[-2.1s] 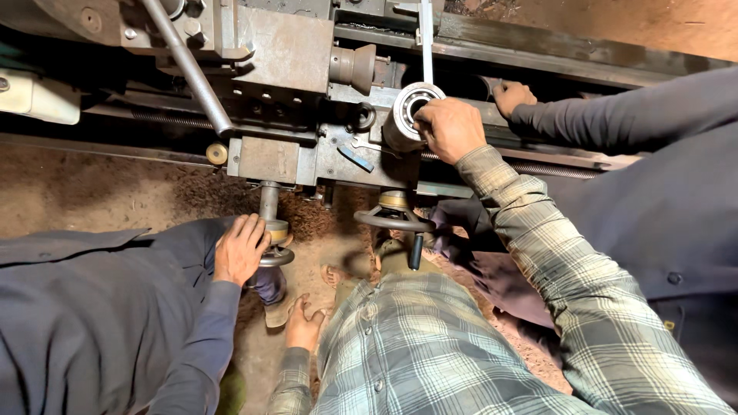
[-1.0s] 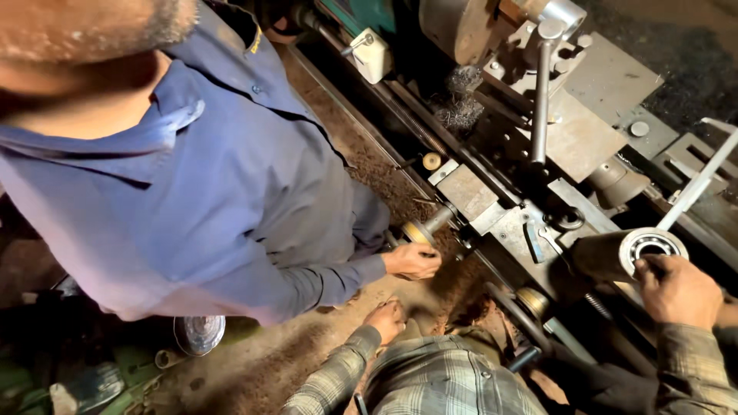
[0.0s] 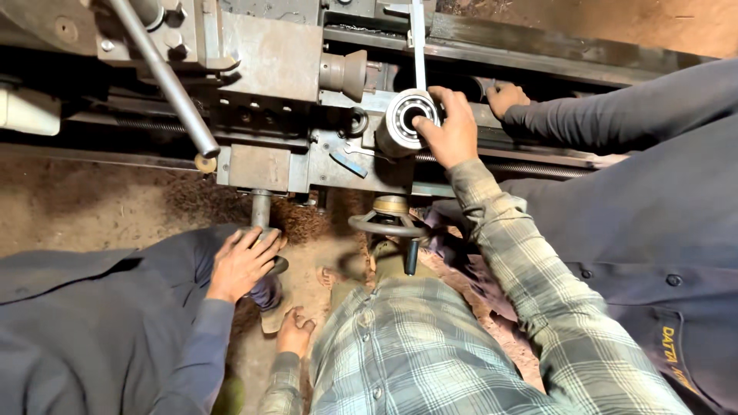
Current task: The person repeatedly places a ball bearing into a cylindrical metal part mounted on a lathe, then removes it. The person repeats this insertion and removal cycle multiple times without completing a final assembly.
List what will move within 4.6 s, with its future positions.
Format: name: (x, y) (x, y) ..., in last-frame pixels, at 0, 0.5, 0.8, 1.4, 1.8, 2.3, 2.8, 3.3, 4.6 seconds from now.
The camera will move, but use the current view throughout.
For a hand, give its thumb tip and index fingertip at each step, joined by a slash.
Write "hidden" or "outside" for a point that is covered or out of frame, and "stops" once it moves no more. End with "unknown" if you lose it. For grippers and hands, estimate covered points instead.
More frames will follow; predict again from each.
left hand: (309, 306)/(297, 291) (248, 242)/(272, 238) (316, 319)/(304, 305) (366, 212)/(358, 198) (388, 123)/(379, 114) (392, 123)/(381, 117) stops
right hand: (418, 117)/(431, 92) (419, 116)/(431, 95) (419, 113)/(432, 94) (441, 120)/(437, 109) (435, 126)/(433, 116) (435, 125)/(433, 119) (429, 122)/(435, 116) (421, 121)/(432, 109) (421, 123)/(432, 108)

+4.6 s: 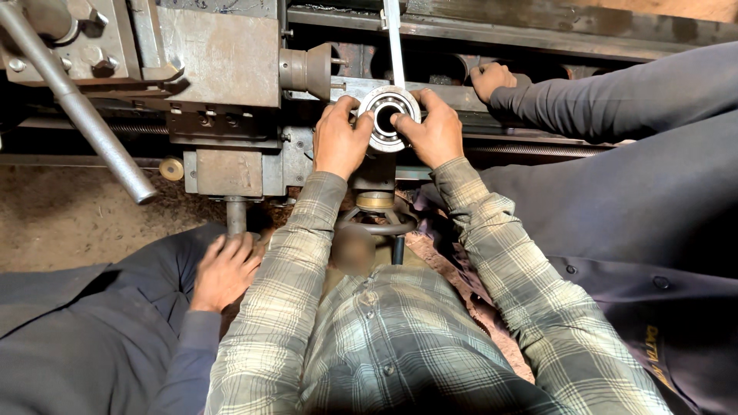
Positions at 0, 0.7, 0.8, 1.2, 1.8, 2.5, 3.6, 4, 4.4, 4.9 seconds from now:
left hand: (368, 112)/(355, 104) (370, 113)/(359, 99) (370, 114)/(359, 98) (372, 117)/(360, 101) (396, 164)/(353, 92) (389, 148)/(366, 89) (391, 143)/(363, 88) (390, 145)/(363, 88) (391, 147)/(364, 88) (380, 157)/(354, 94)
right hand: (396, 117)/(409, 99) (396, 118)/(407, 91) (396, 119)/(403, 81) (392, 108)/(397, 84) (396, 115)/(400, 88) (381, 130)/(387, 124) stops

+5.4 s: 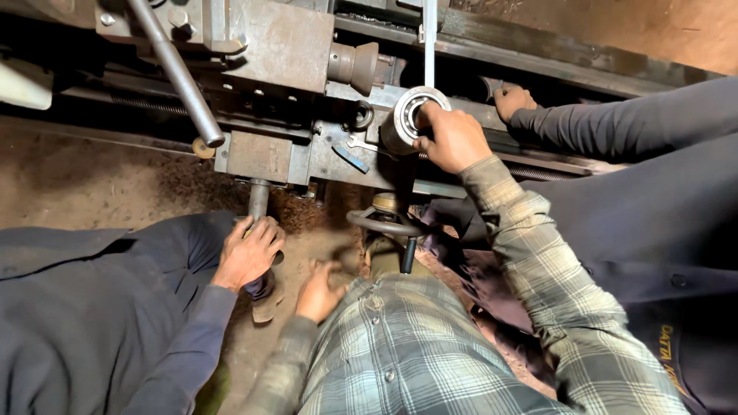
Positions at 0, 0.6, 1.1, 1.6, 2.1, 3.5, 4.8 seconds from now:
steel ball bearing: (422, 114) (441, 104) (378, 260) (369, 253) (355, 254) (370, 234) (372, 254)
left hand: (286, 232)/(298, 222) (263, 228)/(263, 217) (272, 246)/(278, 231) (271, 244)/(276, 230) (270, 240)/(277, 227) (274, 237)/(279, 226) (341, 252)/(349, 237)
right hand: (416, 141)/(424, 123) (435, 130)/(442, 115) (382, 281)/(382, 255) (370, 270)/(363, 227) (358, 273)/(358, 247) (375, 243)/(377, 234) (382, 278)/(376, 259)

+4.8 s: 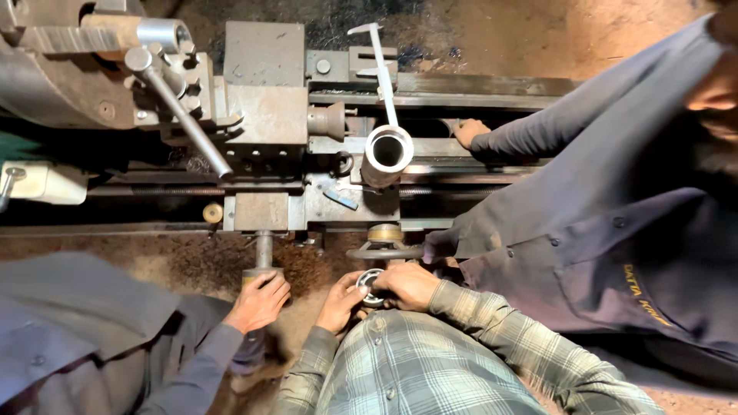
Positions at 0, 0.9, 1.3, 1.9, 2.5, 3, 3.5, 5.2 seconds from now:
steel ball bearing: (374, 287) (339, 271) (359, 267) (368, 254) (398, 164) (391, 148) stops
left hand: (344, 290)/(350, 275) (334, 279)/(327, 258) (352, 276)/(346, 254) (361, 258)/(361, 241) (344, 275)/(346, 266) (332, 296)/(334, 292) (336, 299)/(337, 294) (259, 290)/(258, 284)
right hand: (386, 308)/(378, 290) (415, 194)/(409, 166) (403, 171)/(394, 141) (375, 279)/(365, 254) (400, 191)/(401, 173) (391, 171)/(395, 153) (388, 130)/(402, 68) (339, 91)/(364, 46)

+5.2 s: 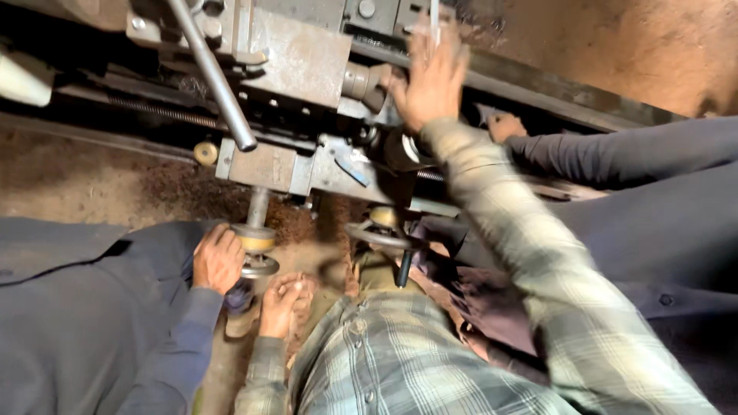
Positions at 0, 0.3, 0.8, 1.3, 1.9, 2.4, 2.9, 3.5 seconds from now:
steel ball bearing: (428, 136) (428, 136) (428, 136) (428, 136) (427, 128) (425, 125) stops
left hand: (241, 241)/(241, 233) (238, 242)/(236, 236) (239, 246)/(236, 243) (242, 241)/(240, 234) (215, 224)/(222, 228) (218, 223)/(221, 229) (228, 216)/(223, 220) (254, 211)/(258, 223)
right hand: (386, 47)/outside (390, 67)/(425, 29) (371, 106)/(403, 51) (425, 48)/(465, 0) (431, 141)/(429, 134) (419, 127)/(423, 120) (424, 133)/(422, 127) (424, 130)/(427, 119)

